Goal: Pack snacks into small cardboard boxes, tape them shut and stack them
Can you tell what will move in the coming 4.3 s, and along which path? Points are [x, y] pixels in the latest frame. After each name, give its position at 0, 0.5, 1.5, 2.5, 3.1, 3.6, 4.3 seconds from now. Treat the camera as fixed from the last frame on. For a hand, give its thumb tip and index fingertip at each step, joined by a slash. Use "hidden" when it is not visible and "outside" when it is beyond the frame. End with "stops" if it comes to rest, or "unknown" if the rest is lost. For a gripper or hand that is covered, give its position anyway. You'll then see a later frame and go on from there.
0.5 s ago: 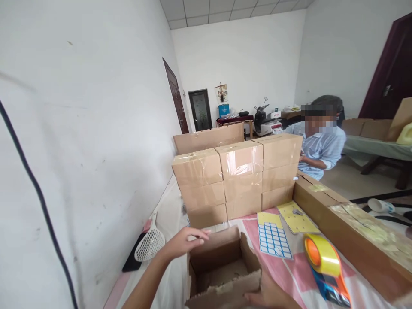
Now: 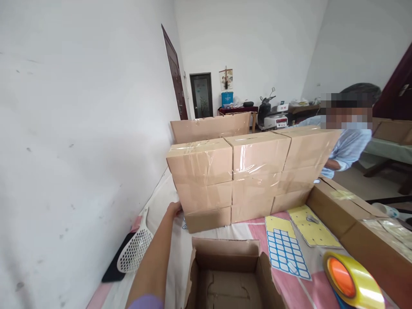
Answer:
small cardboard box: [224, 286] [222, 279] [217, 279] [226, 299] [222, 289] [226, 294] [218, 292]
green and clear snack packet: hidden [142, 210] [240, 306] hidden hidden hidden hidden
tape dispenser with yellow roll: [351, 285] [351, 285] [351, 285] [351, 285] [333, 265] [340, 286] outside

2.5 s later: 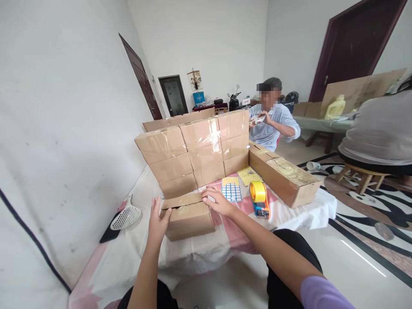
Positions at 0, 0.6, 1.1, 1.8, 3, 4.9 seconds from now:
tape dispenser with yellow roll: [259, 197] [251, 188] [258, 199] [249, 206] [278, 192] [256, 196]
left hand: [170, 208]/[163, 196] [197, 213]/[191, 201] [198, 216]/[193, 203] [241, 216]/[241, 217] [236, 218]/[237, 227] unknown
right hand: [203, 199]/[201, 199] [247, 190]/[250, 178] [262, 195]/[263, 194] [260, 196]/[250, 197] [285, 178]/[278, 185] [286, 146]/[288, 145]

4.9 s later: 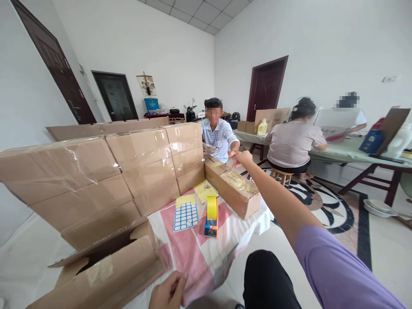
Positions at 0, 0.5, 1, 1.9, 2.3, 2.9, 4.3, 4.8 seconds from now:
small cardboard box: [103, 275] [103, 275] [103, 275] [103, 275] [103, 275] [103, 275] [123, 270] [127, 262]
tape dispenser with yellow roll: [212, 215] [212, 215] [211, 215] [200, 227] [215, 210] hidden [211, 211] [211, 211]
strip of clear tape: hidden hidden hidden hidden [213, 247] [191, 257] [172, 304] [92, 281]

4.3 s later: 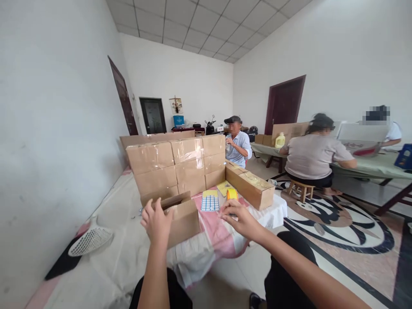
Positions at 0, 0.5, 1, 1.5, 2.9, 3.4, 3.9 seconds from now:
small cardboard box: [177, 221] [176, 220] [177, 220] [176, 219] [204, 211] [311, 216] [266, 197]
strip of clear tape: [218, 216] [181, 201] [172, 206] [173, 201] hidden hidden hidden
left hand: [170, 205]/[161, 197] [179, 216]/[172, 210] [175, 220]/[166, 202] [176, 219]/[164, 203] [184, 211]/[186, 205] [196, 215]/[195, 214] [200, 218]/[200, 217]
right hand: [221, 214]/[222, 220] [179, 199]/[180, 203] [171, 206]/[172, 205] [171, 195]/[175, 197] [223, 222]/[227, 195] [325, 230]/[345, 212] [275, 208]/[285, 194]

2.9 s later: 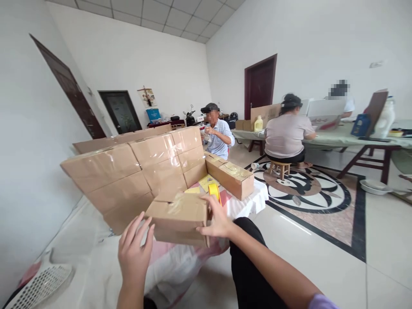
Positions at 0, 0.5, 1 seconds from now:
small cardboard box: [180, 219] [289, 199] [249, 186]
left hand: [152, 228]/[154, 220] [168, 228]/[168, 226] [176, 228]/[177, 226]
right hand: [199, 231]/[201, 198] [301, 215]/[318, 194] [256, 197]/[264, 181]

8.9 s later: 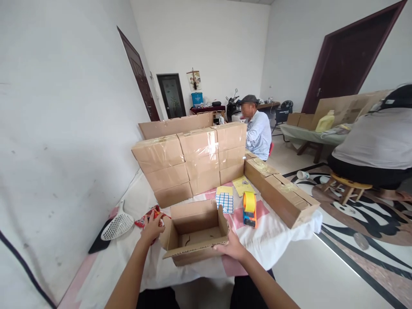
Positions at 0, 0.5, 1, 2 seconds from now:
small cardboard box: [196, 233] [195, 233] [198, 254] [195, 237]
red snack packet: [149, 217] [123, 218] [183, 228] [192, 231]
left hand: [166, 227]/[167, 215] [112, 218]/[130, 208] [173, 223]/[176, 216] [164, 244]/[168, 229]
right hand: [213, 249]/[216, 217] [211, 245]/[213, 221] [213, 238]/[205, 207] [222, 214]/[219, 208]

